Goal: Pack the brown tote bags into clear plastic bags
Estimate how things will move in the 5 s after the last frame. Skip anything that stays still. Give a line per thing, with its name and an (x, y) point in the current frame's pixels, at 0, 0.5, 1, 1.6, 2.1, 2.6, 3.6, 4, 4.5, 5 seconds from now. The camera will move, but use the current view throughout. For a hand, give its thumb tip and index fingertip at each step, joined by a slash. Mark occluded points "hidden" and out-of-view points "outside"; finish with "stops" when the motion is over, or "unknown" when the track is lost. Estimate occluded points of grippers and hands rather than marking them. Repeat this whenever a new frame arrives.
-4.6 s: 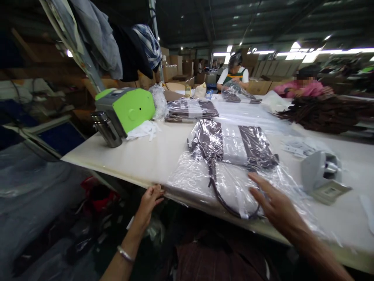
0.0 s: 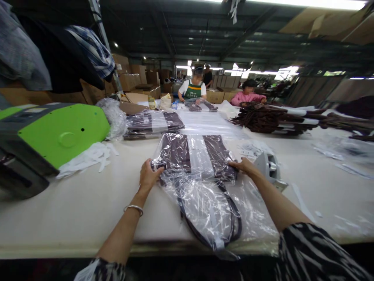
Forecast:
brown tote bag in clear plastic bag: (200, 176) (206, 173) (209, 175) (209, 178) (207, 179) (206, 176) (201, 167) (201, 169) (202, 168) (203, 165)
left hand: (163, 166)/(153, 158) (173, 153)/(169, 139) (220, 233)/(229, 206) (210, 211)/(213, 203) (201, 218)/(200, 216) (212, 218)/(212, 213) (178, 203)/(181, 201) (175, 204)/(174, 206) (166, 191)/(166, 196) (185, 167)/(185, 168)
right hand: (229, 163)/(236, 159) (236, 178)/(238, 180) (233, 228)/(235, 231) (232, 237)/(233, 240) (250, 238)/(244, 230) (231, 256)/(220, 250) (198, 176)/(199, 181) (200, 177)/(199, 181) (198, 174)/(198, 178) (196, 173)/(197, 177)

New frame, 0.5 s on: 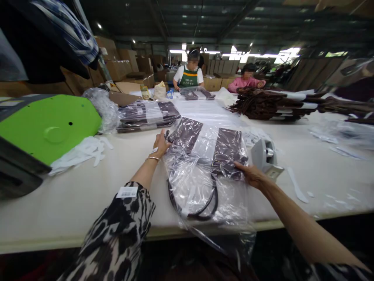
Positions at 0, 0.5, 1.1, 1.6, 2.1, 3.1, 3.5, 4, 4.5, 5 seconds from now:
brown tote bag in clear plastic bag: (203, 162) (206, 164) (206, 167) (204, 169) (203, 166) (198, 157) (198, 159) (199, 158) (200, 155) (200, 155)
left hand: (169, 144)/(164, 131) (217, 218)/(226, 193) (207, 198)/(210, 191) (199, 206)/(198, 204) (209, 205)/(210, 201) (175, 194)/(178, 191) (173, 195)/(172, 196) (164, 182)/(164, 187) (182, 158)/(182, 159) (188, 155)/(187, 155)
right hand: (233, 166)/(235, 167) (230, 213)/(232, 215) (229, 221)/(230, 223) (245, 221)/(240, 213) (228, 238)/(218, 233) (195, 166)/(196, 170) (197, 167)/(197, 171) (195, 164)/(195, 168) (193, 164)/(194, 167) (193, 163)/(194, 166)

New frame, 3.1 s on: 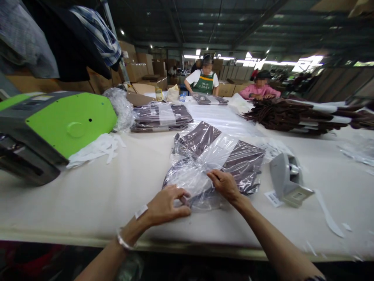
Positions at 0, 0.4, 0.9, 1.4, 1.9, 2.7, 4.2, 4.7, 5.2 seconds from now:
left hand: (189, 204)/(191, 201) (184, 203)/(183, 205) (175, 188)/(175, 193) (195, 164)/(194, 165) (201, 161)/(199, 161) (196, 160)/(197, 161) (196, 157)/(195, 158) stops

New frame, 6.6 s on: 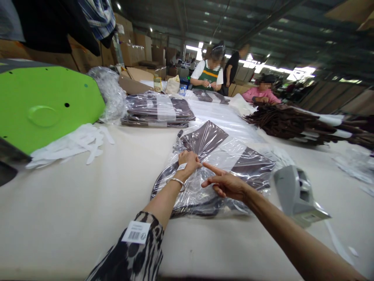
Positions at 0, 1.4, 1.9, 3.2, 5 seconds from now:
left hand: (200, 165)/(198, 165) (203, 172)/(198, 165) (203, 172)/(198, 164) (187, 163)/(185, 156) (199, 162)/(198, 161)
right hand: (209, 180)/(204, 165) (225, 165)/(208, 168) (227, 157)/(214, 162) (205, 163)/(211, 153) (310, 231)/(314, 231)

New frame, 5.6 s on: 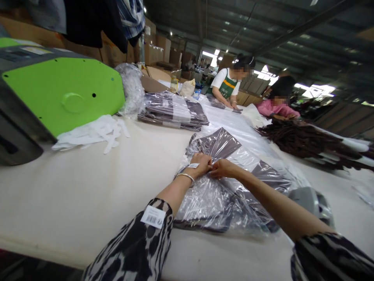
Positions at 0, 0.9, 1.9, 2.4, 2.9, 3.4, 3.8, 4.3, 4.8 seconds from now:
left hand: (210, 167)/(210, 167) (211, 169)/(210, 169) (203, 164)/(204, 155) (223, 204)/(223, 186) (229, 206)/(228, 186) (207, 191)/(205, 175) (199, 196)/(197, 178) (198, 193)/(199, 181) (234, 205)/(231, 194)
right hand: (210, 175)/(217, 178) (215, 173)/(224, 171) (348, 234)/(340, 237) (341, 228)/(344, 234) (350, 259)/(357, 260) unknown

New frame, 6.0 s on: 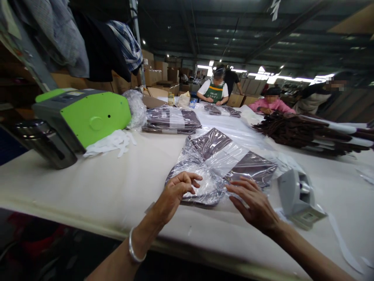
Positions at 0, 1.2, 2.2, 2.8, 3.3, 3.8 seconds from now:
left hand: (193, 189)/(190, 191) (200, 183)/(200, 184) (202, 161)/(199, 164) (197, 161)/(195, 161) (170, 158)/(169, 156) (171, 169)/(169, 171)
right hand: (231, 196)/(224, 188) (206, 176)/(207, 177) (209, 162)/(209, 161) (210, 158)/(214, 151) (195, 159)/(200, 150) (198, 157)/(202, 149)

